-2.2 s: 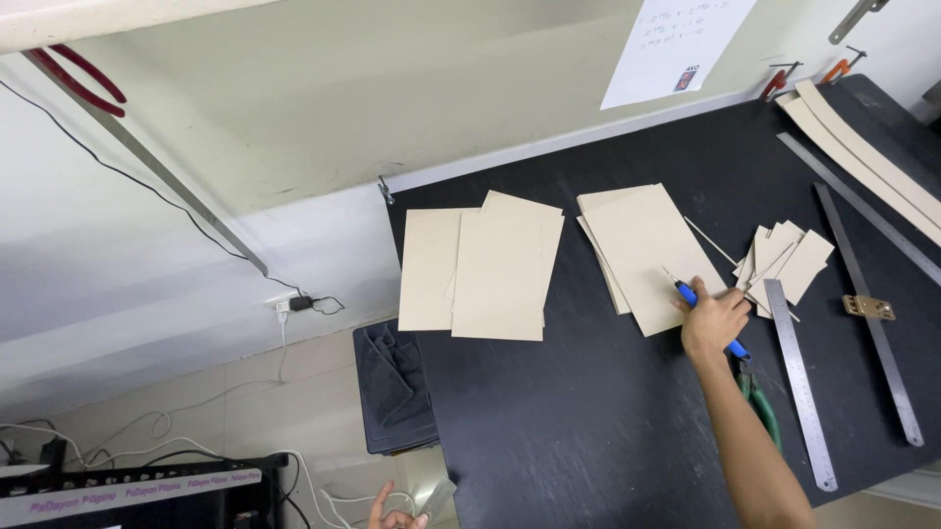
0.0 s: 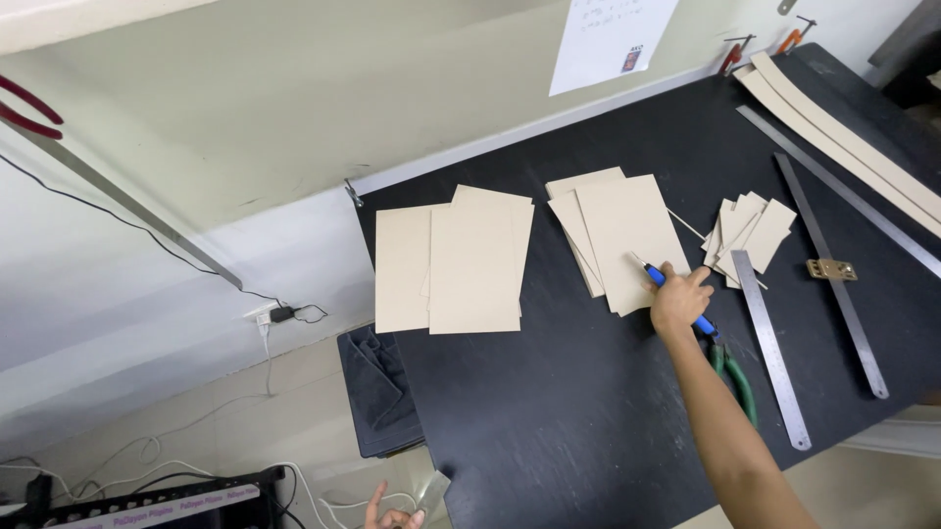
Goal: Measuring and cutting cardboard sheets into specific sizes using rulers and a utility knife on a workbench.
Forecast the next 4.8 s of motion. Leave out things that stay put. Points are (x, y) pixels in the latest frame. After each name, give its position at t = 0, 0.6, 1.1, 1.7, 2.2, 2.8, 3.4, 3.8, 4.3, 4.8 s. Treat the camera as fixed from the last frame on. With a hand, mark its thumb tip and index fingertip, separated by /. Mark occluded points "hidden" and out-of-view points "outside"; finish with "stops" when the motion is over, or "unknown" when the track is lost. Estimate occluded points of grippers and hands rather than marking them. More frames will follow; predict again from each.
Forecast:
blue utility knife: (673, 294) (694, 279) (701, 328) (632, 519) (547, 413) (501, 414) (461, 422) (465, 422) (504, 463) (514, 457)
orange combination square with steel rule: (428, 500) (589, 369) (533, 402) (407, 497) (399, 459) (392, 447) (395, 447) (394, 453) (388, 423) outside
beige cardboard sheet: (632, 242) (628, 249) (629, 281) (526, 473) (488, 462) (472, 467) (471, 463) (471, 466) (454, 447) (452, 444)
left hand: (428, 522)/(383, 482) (612, 334)/(592, 315) (560, 341)/(556, 343) (401, 440)/(400, 445) (433, 426)/(415, 411) (429, 418)/(413, 402) (429, 417)/(414, 407) (428, 417)/(414, 405) (424, 393)/(410, 381) (463, 516)/(414, 457)
right hand: (648, 286)/(665, 267) (670, 285)/(686, 278) (674, 333)/(679, 324) (598, 518)/(600, 502) (526, 411)/(543, 397) (491, 408)/(499, 390) (461, 439)/(458, 407) (466, 435)/(462, 405) (494, 472)/(497, 425) (506, 459)/(521, 420)

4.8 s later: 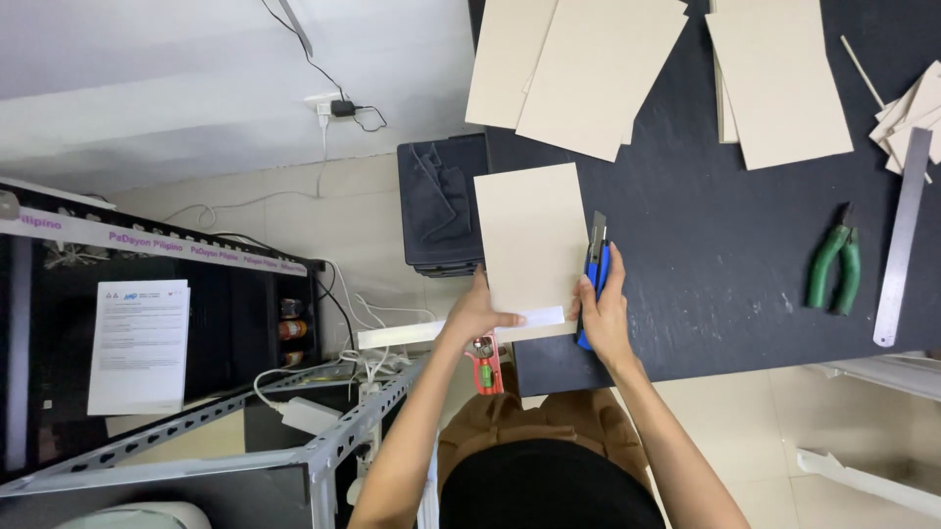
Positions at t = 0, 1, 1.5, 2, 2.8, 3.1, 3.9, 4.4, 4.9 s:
blue utility knife: (594, 279) (628, 318) (651, 188) (827, 136) (653, 344) (621, 241) (565, 260) (592, 287) (596, 288)
orange combination square with steel rule: (478, 344) (477, 348) (463, 349) (466, 328) (472, 296) (471, 273) (472, 265) (468, 254) (483, 328)
beige cardboard sheet: (534, 251) (536, 256) (569, 143) (589, 95) stops
beige cardboard sheet: (778, 88) (778, 88) (778, 88) (764, 94) (568, 294) (566, 295) (548, 299) (545, 284) (539, 263)
left hand: (526, 319)/(482, 261) (525, 325)/(501, 272) (491, 309)/(468, 265) unknown
right hand: (586, 278)/(610, 247) (604, 341)/(618, 327) (621, 195)/(636, 185) (784, 144)/(823, 148) (631, 352)/(644, 351) (600, 257)/(620, 235) (567, 283)/(573, 244) (582, 299)/(593, 260) (582, 299)/(605, 254)

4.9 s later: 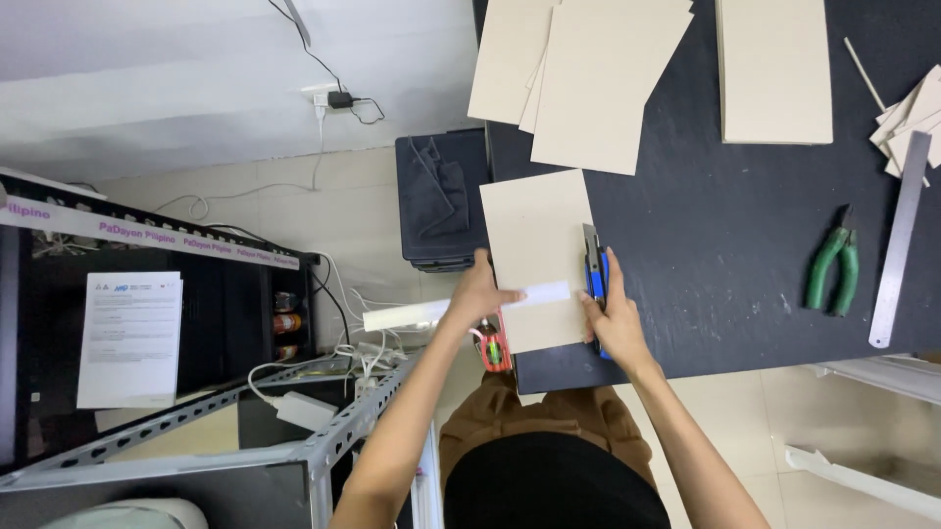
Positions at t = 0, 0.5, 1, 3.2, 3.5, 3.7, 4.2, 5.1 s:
blue utility knife: (597, 287) (593, 340) (605, 367) (799, 105) (752, 118) (748, 119) (739, 128) (797, 237)
orange combination square with steel rule: (482, 325) (489, 348) (488, 346) hidden hidden (505, 317) (499, 321) (486, 331)
beige cardboard sheet: (540, 260) (546, 259) (552, 265) (592, 88) stops
beige cardboard sheet: (775, 66) (775, 66) (775, 66) (775, 66) (782, 65) (779, 69) (784, 71) (695, 229)
left hand: (524, 297)/(493, 261) (532, 323)/(497, 282) (531, 321)/(499, 290) unknown
right hand: (583, 298)/(607, 253) (594, 363)/(593, 324) (605, 384)/(607, 338) (783, 116)/(812, 113) (723, 137)/(768, 106) (730, 138)/(754, 130) (750, 149)/(762, 129) (760, 231)/(773, 218)

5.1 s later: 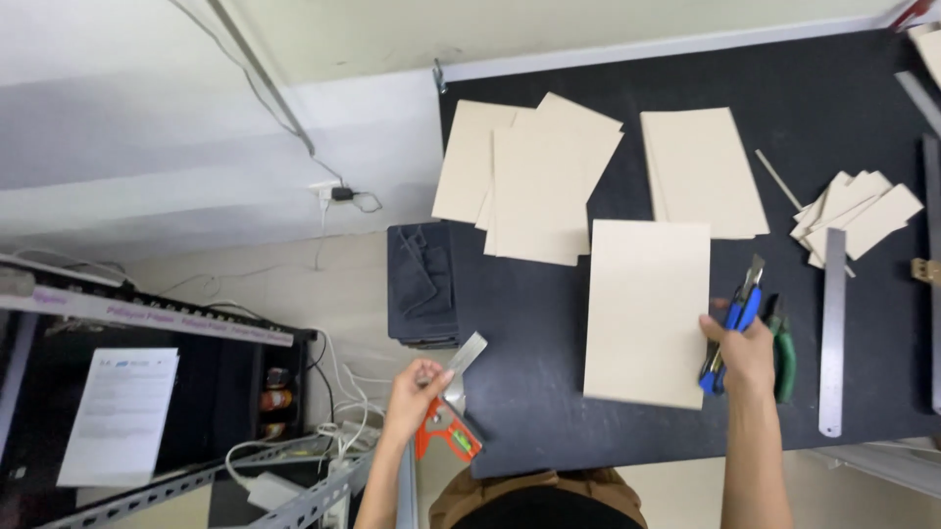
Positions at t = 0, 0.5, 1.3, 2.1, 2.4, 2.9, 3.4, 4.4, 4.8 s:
blue utility knife: (734, 323) (563, 363) (535, 357) (504, 338) (519, 358) (535, 346) (541, 394) (571, 352) (533, 359)
orange combination square with steel rule: (441, 411) (422, 368) (431, 346) (427, 348) (428, 345) (428, 366) (433, 430) (443, 437) (436, 426)
beige cardboard sheet: (647, 313) (507, 385) (506, 387) (502, 386) (504, 385) (491, 349) (489, 349) (489, 345) (477, 352)
left hand: (451, 373)/(443, 374) (456, 343)/(438, 320) (469, 326)/(449, 297) (467, 325)/(445, 298) (466, 322)/(444, 294) (471, 341)/(448, 297) (478, 406)/(448, 357) (472, 395)/(452, 352) (456, 397)/(442, 368)
right hand: (699, 317)/(711, 305) (547, 375)/(563, 370) (523, 353)/(542, 334) (508, 362)/(512, 329) (518, 374)/(523, 338) (510, 385)/(547, 324) (536, 420)/(546, 378) (556, 371)/(570, 372) (513, 379)/(518, 350)

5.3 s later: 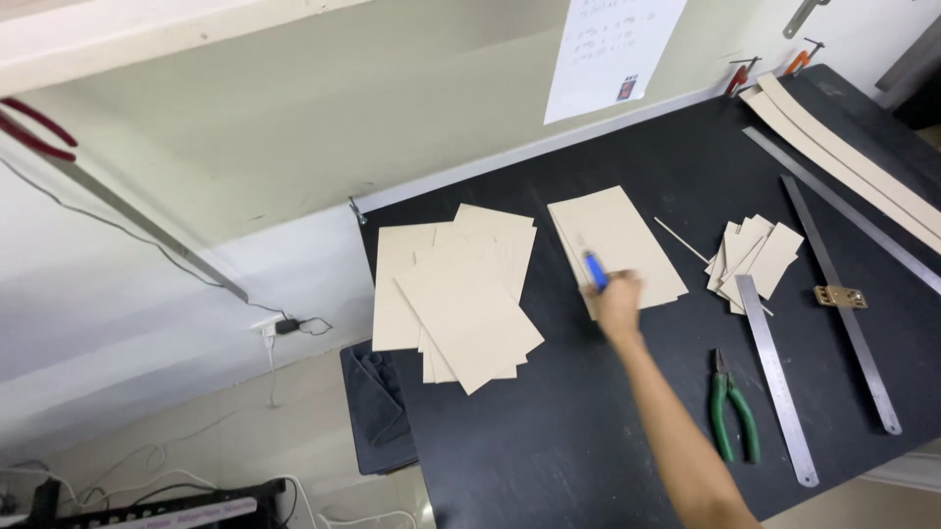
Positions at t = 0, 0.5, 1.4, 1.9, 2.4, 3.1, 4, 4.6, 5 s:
blue utility knife: (595, 273) (725, 297) (522, 433) (502, 474) (466, 465) (528, 479) outside outside (538, 463)
orange combination square with steel rule: outside outside (394, 512) (391, 503) (391, 500) (386, 492) outside outside outside
beige cardboard sheet: (620, 247) (629, 256) (493, 515) (476, 509) (472, 506) (467, 496) (458, 498) (461, 496) (459, 483)
right hand: (586, 289)/(604, 280) (680, 299)/(702, 293) (514, 452)/(525, 435) (501, 497)/(506, 468) (483, 501)/(470, 461) outside/(543, 518) outside outside (516, 503)/(532, 488)

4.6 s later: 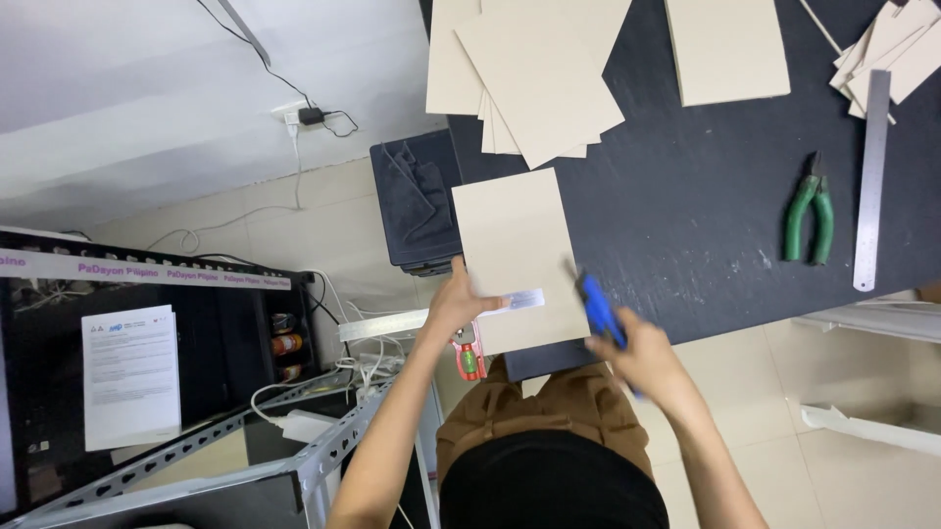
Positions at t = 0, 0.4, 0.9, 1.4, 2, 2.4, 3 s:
blue utility knife: (601, 316) (608, 233) (740, 50) (762, 60) (696, 297) (627, 232) (582, 235)
orange combination square with steel rule: (460, 332) (459, 344) (452, 349) (465, 338) (469, 316) (452, 285) (455, 268)
beige cardboard sheet: (519, 262) (520, 249) (541, 40) stops
beige cardboard sheet: (728, 47) (728, 47) (738, 19) (735, 17) (594, 254) (552, 288) (533, 297)
left hand: (509, 302)/(471, 266) (514, 308)/(485, 263) (459, 331)/(454, 326) (469, 324)/(462, 326) (472, 280)/(468, 285) (482, 255)/(470, 234) (490, 242)/(471, 226)
right hand: (589, 342)/(598, 332) (579, 266)/(596, 256) (700, 79)/(749, 83) (726, 87)/(777, 85) (650, 311)/(663, 301) (605, 260)/(621, 243) (578, 262)/(589, 246)

